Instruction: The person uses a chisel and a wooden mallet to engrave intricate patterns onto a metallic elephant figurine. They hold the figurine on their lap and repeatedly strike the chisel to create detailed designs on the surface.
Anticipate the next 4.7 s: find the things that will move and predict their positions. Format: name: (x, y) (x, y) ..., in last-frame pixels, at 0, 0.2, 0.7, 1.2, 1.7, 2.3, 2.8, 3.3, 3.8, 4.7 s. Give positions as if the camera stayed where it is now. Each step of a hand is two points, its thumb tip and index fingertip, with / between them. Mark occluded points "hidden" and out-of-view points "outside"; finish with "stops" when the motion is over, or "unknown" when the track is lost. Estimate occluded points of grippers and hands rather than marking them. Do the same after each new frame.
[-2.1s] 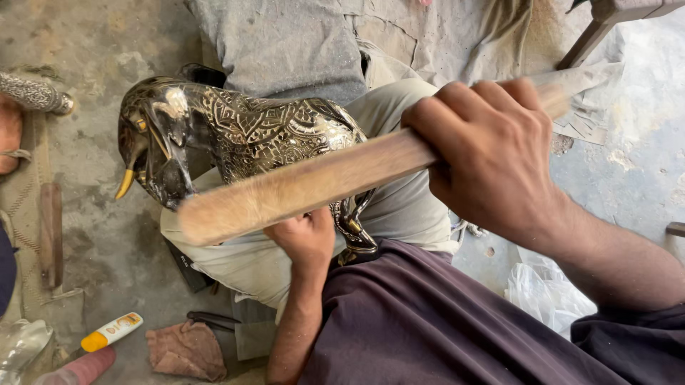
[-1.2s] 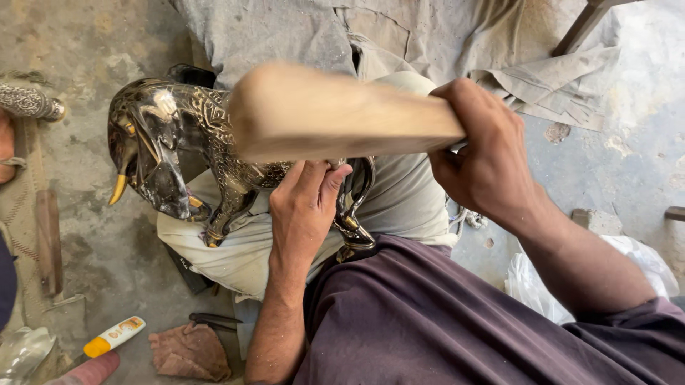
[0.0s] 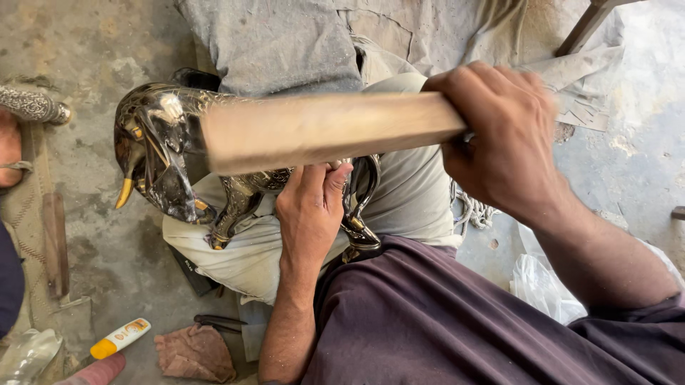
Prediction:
long wooden mallet stick: (369, 123) (418, 123) (354, 80) (341, 95) (354, 127) (368, 139) (382, 95) (442, 43) (399, 91) (375, 90)
small metal chisel: (335, 165) (333, 163) (326, 159) (324, 165) (326, 169) (316, 156) (307, 144) (338, 132) (336, 128) (333, 133)
left hand: (348, 167)/(333, 160) (346, 165)/(334, 158) (343, 166)/(329, 161) (344, 168)/(328, 158) (343, 168)/(328, 161) (341, 172)/(330, 166) (333, 149)/(312, 134) (355, 142)/(338, 125) (356, 141)/(337, 132) (354, 140)/(335, 133)
right hand: (438, 114)/(433, 89) (443, 94)/(439, 90) (428, 116)/(431, 79) (426, 125)/(425, 85) (440, 123)/(432, 95) (438, 110)/(435, 97) (458, 118)/(461, 84) (443, 100)/(471, 65) (466, 104)/(464, 81) (469, 108)/(472, 80)

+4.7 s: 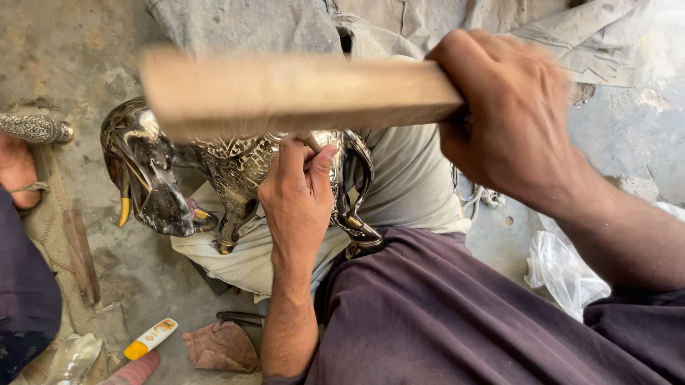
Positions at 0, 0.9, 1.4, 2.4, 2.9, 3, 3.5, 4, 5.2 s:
long wooden mallet stick: (348, 93) (334, 75) (440, 31) (437, 50) (434, 49) (394, 49) (374, 101) (387, 102) (353, 90)
small metal chisel: (311, 142) (310, 145) (309, 119) (321, 118) (294, 135) (305, 146) (304, 153) (302, 142) (324, 150)
left hand: (335, 147)/(314, 142) (333, 151)/(313, 150) (333, 135)/(310, 107) (340, 137)/(321, 113) (323, 145)/(300, 142) (325, 149)/(303, 142) (324, 152)/(305, 144) (322, 147)/(302, 148) (340, 161)/(323, 151)
right hand: (454, 101)/(452, 72) (440, 107)/(443, 73) (444, 97)/(462, 42) (468, 76)/(455, 55) (460, 77)/(449, 39) (463, 75)/(456, 33) (455, 73)/(449, 67) (448, 99)/(450, 84) (418, 112)/(427, 84)

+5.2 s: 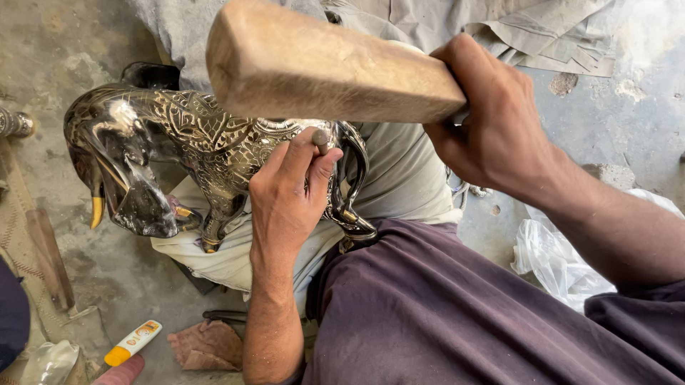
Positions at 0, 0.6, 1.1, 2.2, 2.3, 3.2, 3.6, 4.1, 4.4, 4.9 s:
long wooden mallet stick: (353, 77) (358, 57) (252, 92) (334, 100) (340, 95) (205, 98) (220, 139) (280, 104) (243, 107) (252, 106)
small metal chisel: (321, 142) (239, 158) (276, 165) (280, 162) (277, 159) (256, 165) (264, 166) (258, 163) (251, 158) (247, 163)
left hand: (338, 154)/(320, 144) (269, 158)/(249, 148) (301, 161)/(287, 164) (293, 160)/(285, 147) (292, 159)/(286, 149) (274, 169)/(271, 160) (275, 168)/(267, 156) (268, 165)/(264, 156) (266, 164)/(263, 153) (255, 166)/(256, 158)
right hand: (423, 101)/(433, 71) (417, 117)/(424, 58) (357, 93)/(343, 46) (379, 62)/(364, 59) (381, 63)/(363, 56) (315, 84)/(275, 60) (267, 76)/(263, 80) (313, 72)/(292, 61) (318, 78)/(287, 66) (314, 73)/(266, 60)

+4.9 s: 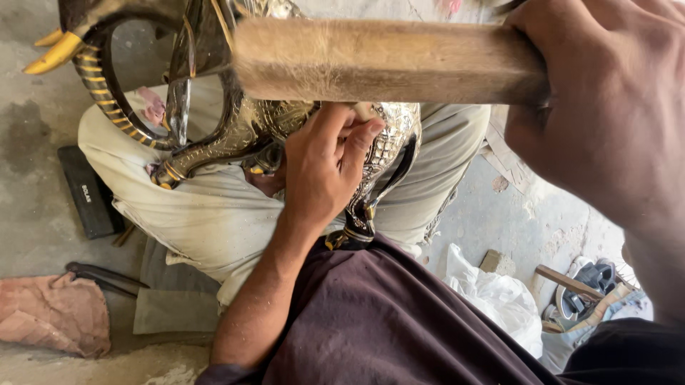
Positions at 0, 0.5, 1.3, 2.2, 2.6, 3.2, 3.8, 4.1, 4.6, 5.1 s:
long wooden mallet stick: (439, 62) (388, 35) (468, 40) (450, 38) (464, 37) (501, 73) (499, 96) (487, 90) (482, 80) (556, 69)
small metal chisel: (364, 111) (359, 100) (358, 100) (362, 107) (366, 107) (370, 110) (371, 120) (370, 120) (373, 127) (293, 133)
left hand: (379, 119)/(370, 112) (379, 118)/(365, 107) (381, 117)/(366, 113) (384, 123)/(370, 119) (388, 126)/(375, 123) (388, 126)/(375, 124) (389, 132)/(372, 127) (388, 135)/(373, 128) (388, 143)/(378, 122) (324, 131)/(306, 122)
right hand: (531, 71)/(528, 33) (516, 57)/(515, 8) (562, 52)/(538, 10) (550, 81)/(540, 38) (564, 85)/(558, 30) (571, 96)/(564, 45) (575, 113)/(573, 76) (572, 119)/(573, 79) (557, 130)/(571, 88) (557, 128)/(578, 92)

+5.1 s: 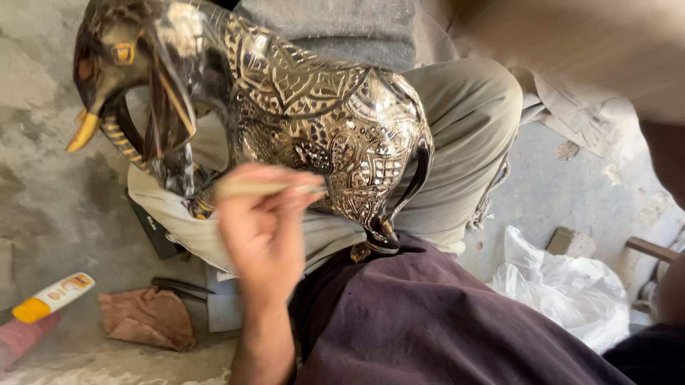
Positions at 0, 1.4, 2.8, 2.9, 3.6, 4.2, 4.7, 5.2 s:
engraved metal elephant figurine: (268, 115) (277, 119) (370, 91) (400, 82) (413, 60) stops
long wooden mallet stick: (589, 43) (458, 149) outside outside (653, 92) outside hidden outside
small metal chisel: (268, 188) outside (218, 225) (177, 200) (413, 30) (387, 61) (376, 70) (363, 131)
left hand: (299, 180)/(281, 172) (64, 5)/(83, 23) (228, 220)/(229, 218) (190, 206)/(179, 212) (424, 66)/(430, 7) (417, 68)/(399, 43) (405, 75)/(389, 65) (393, 133)/(380, 119)
right hand: (597, 118)/(623, 69) (421, 173)/(417, 151) outside outside (500, 156)/(519, 130) (554, 99)/(587, 80) outside (572, 91)/(606, 69)

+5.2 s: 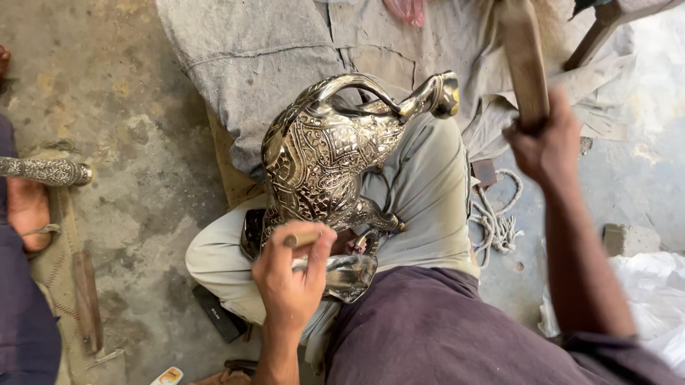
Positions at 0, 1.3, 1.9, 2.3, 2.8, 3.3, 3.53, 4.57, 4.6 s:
long wooden mallet stick: (527, 75) (478, 219) (478, 219) (483, 229) (490, 215) (536, 131) (554, 167) hidden hidden
small metal chisel: (306, 238) (331, 234) (328, 237) (317, 229) (267, 201) (314, 198) (312, 200) stops
left hand: (328, 233)/(316, 226) (348, 247)/(337, 234) (345, 245)/(333, 233) (332, 238)/(318, 225) (292, 202)/(270, 179) (335, 194)/(319, 189) (333, 195)/(318, 192) (328, 195)/(313, 183) (328, 194)/(312, 181)
right hand: (510, 126)/(531, 102) (379, 149)/(372, 128) (428, 171)/(426, 147) (480, 234)/(495, 229) (491, 213)/(499, 215) (510, 164)/(538, 146) (463, 144)/(478, 113) (453, 126)/(450, 113) (457, 123)/(454, 110)

